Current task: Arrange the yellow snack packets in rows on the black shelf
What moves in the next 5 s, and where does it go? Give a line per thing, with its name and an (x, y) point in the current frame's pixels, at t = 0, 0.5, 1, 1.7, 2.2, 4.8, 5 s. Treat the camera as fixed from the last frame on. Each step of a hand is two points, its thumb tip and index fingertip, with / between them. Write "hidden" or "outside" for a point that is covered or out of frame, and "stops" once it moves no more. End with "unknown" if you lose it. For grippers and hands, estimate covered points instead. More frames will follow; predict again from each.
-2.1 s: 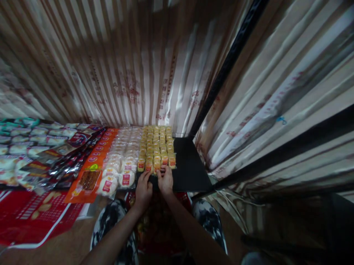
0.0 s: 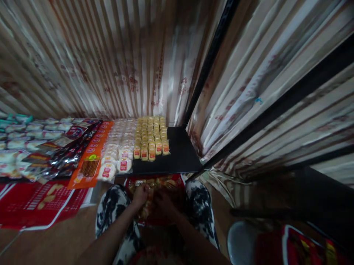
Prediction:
yellow snack packet: hidden (157, 180) (163, 159) (159, 153) stops
left hand: (148, 190)/(150, 191) (154, 175)/(155, 173) (158, 168)/(159, 164) (155, 168)/(158, 161) (153, 168)/(156, 161) unknown
right hand: (155, 198)/(151, 194) (160, 183)/(158, 178) (166, 162)/(165, 156) (163, 156)/(163, 153) (163, 159)/(160, 157) (157, 200)/(153, 199) (164, 199)/(159, 198)

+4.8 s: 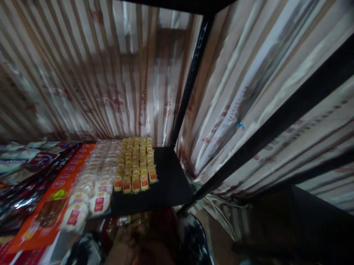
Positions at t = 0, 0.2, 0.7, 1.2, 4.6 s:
yellow snack packet: hidden hidden (154, 199) (153, 179) (152, 183)
right hand: (138, 254)/(134, 253) (147, 254)/(142, 251) (155, 202)/(155, 196) (155, 183)/(155, 178) (156, 221)/(155, 225)

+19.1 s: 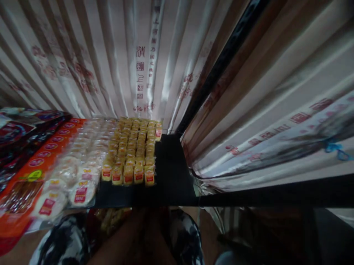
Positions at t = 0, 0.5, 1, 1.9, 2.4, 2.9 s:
yellow snack packet: hidden hidden hidden (125, 253) (142, 232) (157, 216)

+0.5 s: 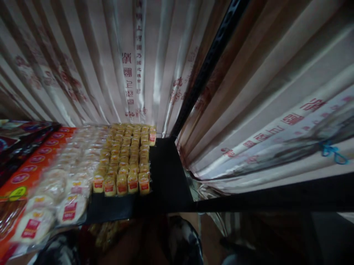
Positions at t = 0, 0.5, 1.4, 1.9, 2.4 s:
yellow snack packet: hidden hidden outside (136, 252) (152, 231)

